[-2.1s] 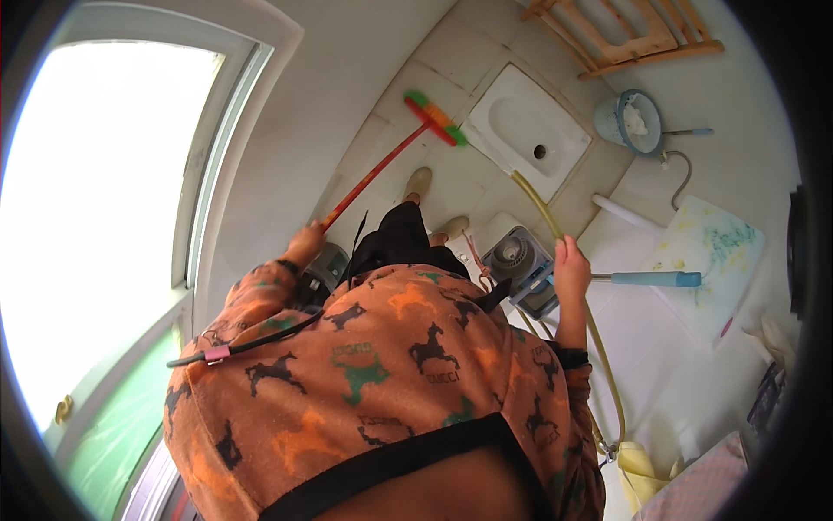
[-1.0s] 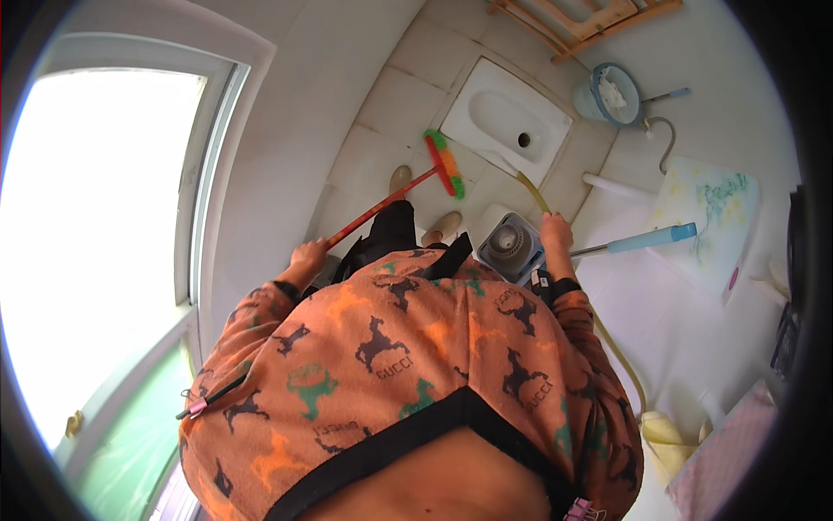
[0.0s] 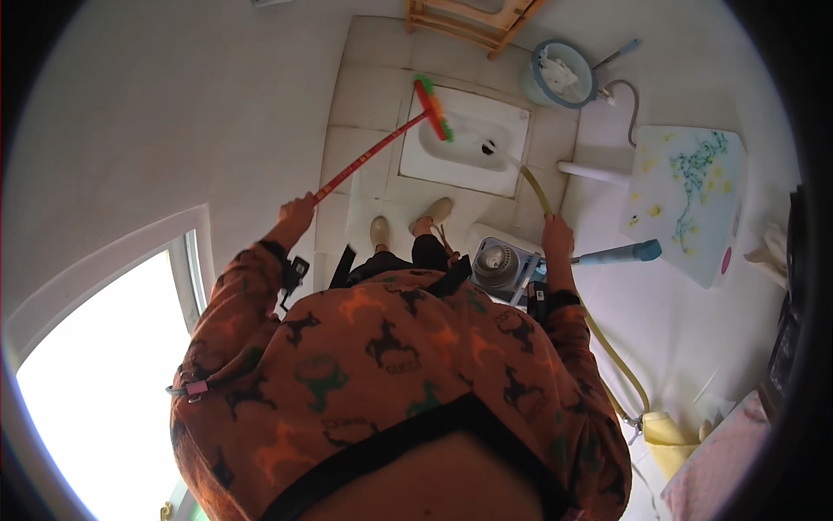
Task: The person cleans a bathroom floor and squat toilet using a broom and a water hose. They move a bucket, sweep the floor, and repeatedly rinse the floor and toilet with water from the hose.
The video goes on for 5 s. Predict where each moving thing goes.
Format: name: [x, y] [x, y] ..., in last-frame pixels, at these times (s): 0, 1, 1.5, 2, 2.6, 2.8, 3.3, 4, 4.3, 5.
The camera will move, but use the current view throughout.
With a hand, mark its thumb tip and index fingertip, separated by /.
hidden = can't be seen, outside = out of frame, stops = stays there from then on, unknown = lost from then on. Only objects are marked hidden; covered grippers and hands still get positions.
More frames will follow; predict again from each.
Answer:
red broom with green and orange bristles: [381, 145] [460, 123] [366, 120] [401, 57] [343, 72] [350, 41] [336, 41] [332, 108] [331, 118] [326, 110]
yellow-green water hose: [599, 333] [603, 310] [610, 300] [617, 293] [647, 288] [650, 289] [648, 291] [596, 180] [551, 122] [521, 148]
left hand: [314, 206]/[310, 203] [391, 145]/[389, 144] [292, 186]/[282, 181] [347, 107]/[342, 108] [315, 144]/[304, 149] [315, 104]/[307, 109] [289, 97]/[281, 101] [312, 175]/[299, 191] [313, 193]/[301, 208] [312, 171]/[307, 187]
right hand: [549, 214]/[552, 222] [565, 196]/[567, 202] [576, 202]/[579, 204] [583, 193]/[586, 195] [607, 192]/[609, 187] [613, 195]/[615, 188] [585, 186]/[587, 173] [556, 121]/[548, 105] [545, 122]/[545, 110] [517, 146]/[515, 127]

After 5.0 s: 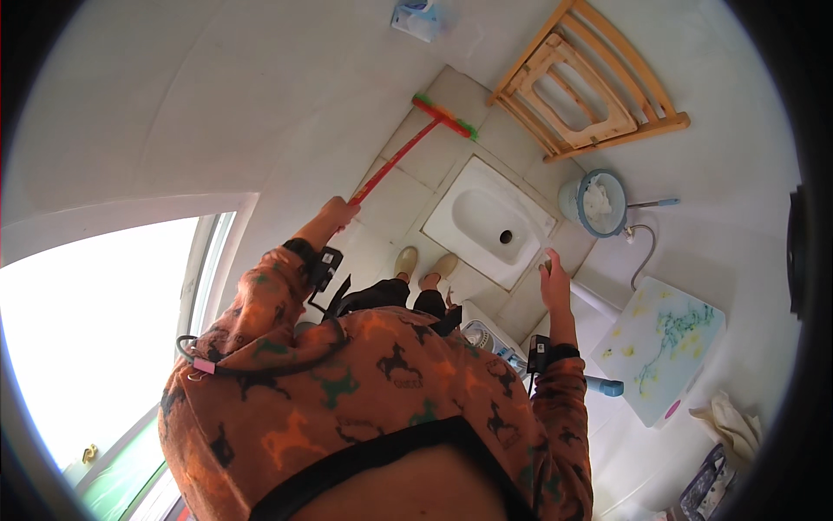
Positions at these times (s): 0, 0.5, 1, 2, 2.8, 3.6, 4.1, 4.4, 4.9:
red broom with green and orange bristles: [397, 158] [439, 101] [437, 121] [403, 183] [431, 139] [373, 233] [340, 281] [353, 260] [306, 293]
yellow-green water hose: [545, 268] [543, 263] [548, 270] [543, 274] [538, 275] [532, 277] [503, 287] [482, 295] [444, 317]
left hand: [360, 206]/[348, 219] [400, 142]/[392, 149] [402, 159]/[398, 171] [361, 239]/[347, 258] [426, 163]/[430, 177] [324, 305]/[312, 312] [293, 351]/[282, 354] [301, 320]/[291, 318] [252, 354]/[242, 351]
right hand: [543, 265]/[548, 249] [540, 268]/[548, 248] [544, 271]/[555, 250] [538, 275]/[549, 254] [534, 274]/[545, 252] [528, 277]/[538, 255] [499, 290]/[506, 267] [478, 300]/[486, 278] [439, 320]/[449, 301]

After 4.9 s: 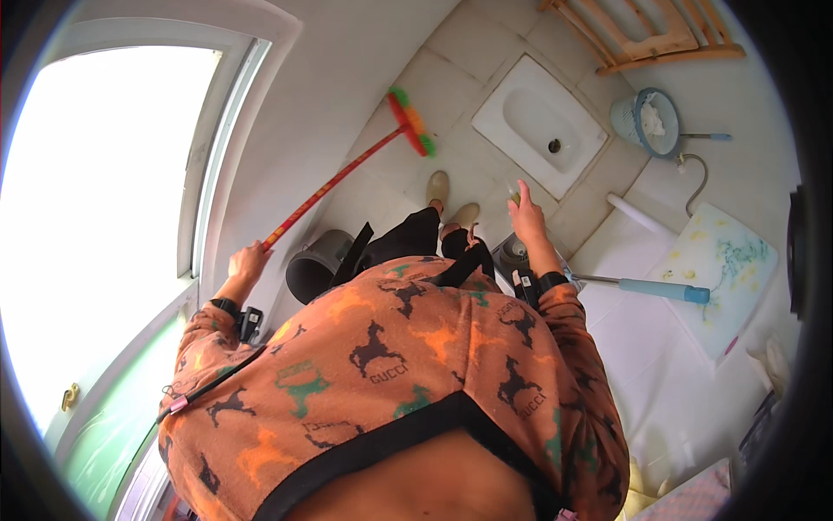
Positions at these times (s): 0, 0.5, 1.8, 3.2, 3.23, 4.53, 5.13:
red broom with green and orange bristles: [346, 171] [431, 162] [378, 96] [496, 141] [500, 145] [581, 183] [587, 193]
yellow-green water hose: [515, 198] [617, 405] [566, 372] [549, 392] [548, 391] [562, 269] [559, 259]
left hand: [274, 248]/[263, 247] [363, 206]/[351, 201] [310, 153]/[293, 167] [399, 147]/[381, 143] [406, 149]/[390, 146] [597, 158]/[586, 164] [601, 173]/[600, 171]
right hand: [510, 202]/[522, 180] [528, 207]/[541, 190] [506, 234]/[517, 230] [540, 251]/[552, 248] [540, 250]/[552, 248] [573, 196]/[570, 203] [514, 273]/[518, 277]

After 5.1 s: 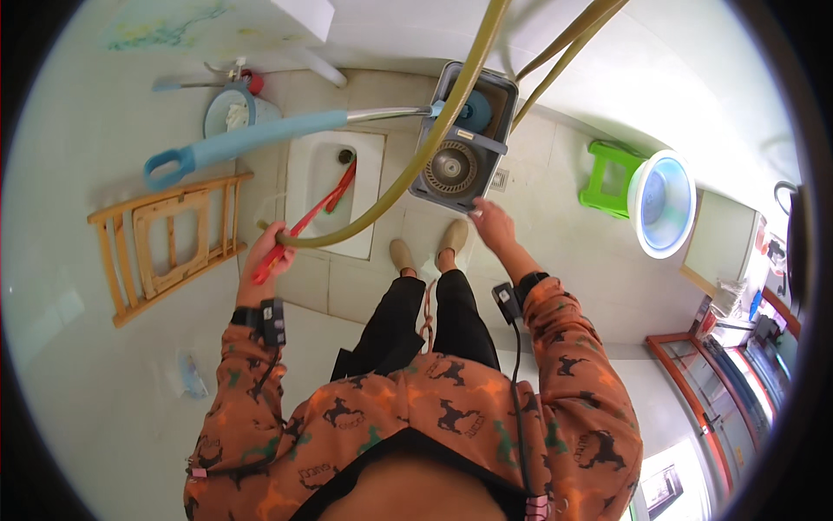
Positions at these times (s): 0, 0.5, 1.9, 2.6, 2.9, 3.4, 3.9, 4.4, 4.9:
red broom with green and orange bristles: [316, 210] [336, 178] [317, 186] [326, 178] [323, 169] [227, 249] [128, 280] [145, 287] [288, 201]
yellow-green water hose: [423, 156] [318, 76] [214, 44] [221, 61] [250, 45] [354, 169] [97, 269] [111, 210] [220, 157]
grey spin mop bucket: [462, 138] [457, 128] [510, 204] [511, 216] [512, 214] [511, 228] stops
mop with light blue handle: [332, 119] [332, 119] [406, 149] [411, 119] stops
left hand: [285, 223]/[282, 234] [259, 197]/[261, 209] [226, 203]/[233, 210] [243, 188]/[254, 196] [250, 179]/[261, 189] [210, 260]/[207, 272] [108, 300]/[118, 302] [124, 263]/[131, 267] [180, 216]/[183, 218]
right hand: [471, 217]/[476, 200] [463, 130]/[461, 127] [520, 200]/[517, 201] [520, 221]/[519, 221] [516, 216]/[516, 214] [278, 278]/[285, 282] [150, 277]/[150, 286] [158, 338]/[165, 332] [292, 293]/[313, 286]

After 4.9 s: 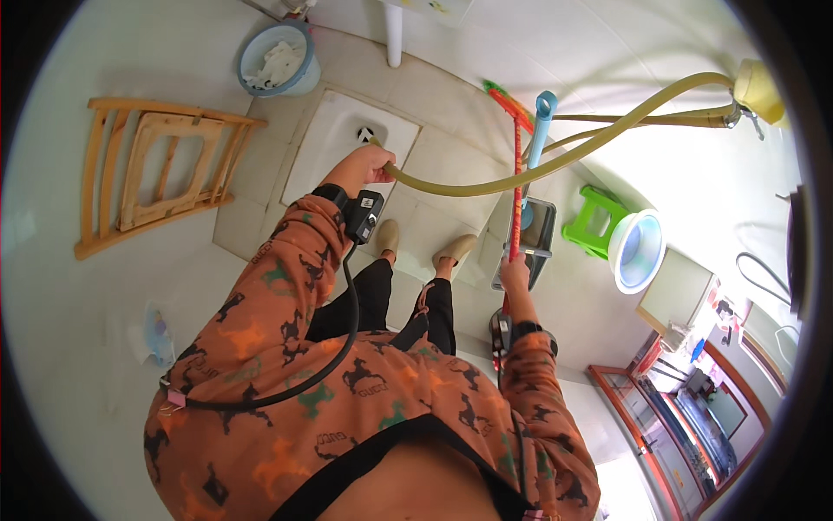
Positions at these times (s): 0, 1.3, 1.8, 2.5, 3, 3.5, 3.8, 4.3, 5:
red broom with green and orange bristles: [518, 195] [447, 159] [455, 168] [412, 206] [436, 196] [514, 183] [474, 194] [453, 204] [458, 240]
yellow-green water hose: [553, 164] [551, 147] [542, 156] [522, 138] [524, 141] [536, 142] [535, 146] [529, 148] [532, 157]
left hand: [394, 159]/[393, 162] [379, 132]/[375, 116] [383, 154]/[377, 139] [369, 166]/[366, 171] [373, 174]/[368, 178] [381, 176]/[377, 180] [382, 185]/[379, 191] [378, 184]/[375, 190] [387, 199]/[385, 206]
right hand: [505, 259]/[517, 256] [462, 238]/[470, 226] [450, 234]/[460, 228] [435, 286]/[442, 278] [437, 263]/[445, 254] [500, 236]/[512, 234] [491, 269]/[501, 259] [482, 278]/[488, 268] [500, 341]/[512, 336]

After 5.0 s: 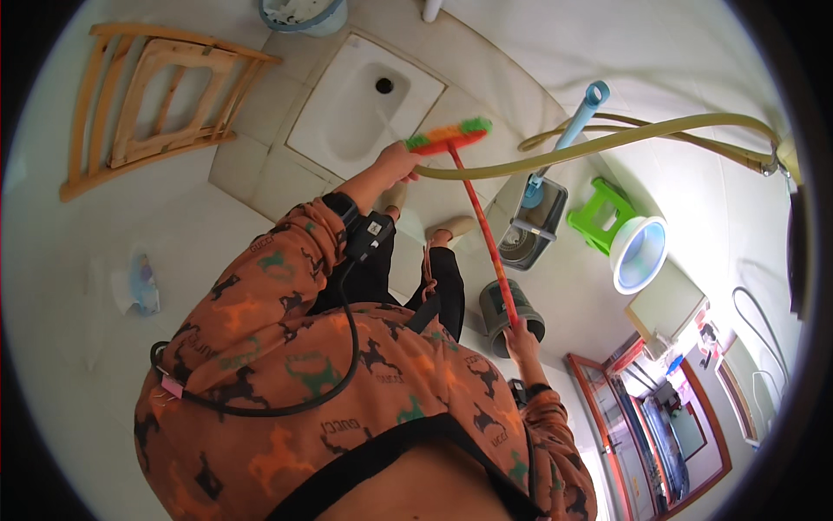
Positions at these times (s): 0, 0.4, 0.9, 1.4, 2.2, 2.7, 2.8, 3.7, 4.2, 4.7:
red broom with green and orange bristles: [479, 215] [486, 191] [520, 251] [529, 271] [512, 195] [416, 247] [401, 242] [384, 114] [426, 25] [329, 106]
yellow-green water hose: [579, 150] [603, 210] [609, 208] [609, 192] [588, 191] [564, 219] [553, 225] [558, 182] [584, 89] [494, 45]
left hand: [419, 160]/[414, 167] [470, 224]/[463, 219] [494, 244]/[490, 236] [504, 257]/[506, 244] [474, 231]/[463, 224] [445, 247]/[440, 251] [439, 246]/[432, 249] [381, 177]/[364, 170] [379, 88]/[358, 88] [347, 49]/[344, 61]
right hand: [506, 326]/[517, 323] [506, 268]/[514, 268] [535, 315]/[540, 315] [538, 334]/[543, 337] [525, 262]/[531, 265] [494, 301]/[502, 296] [479, 291]/[489, 284] [450, 175]/[465, 174] [500, 87]/[516, 86] [425, 142]/[445, 135]

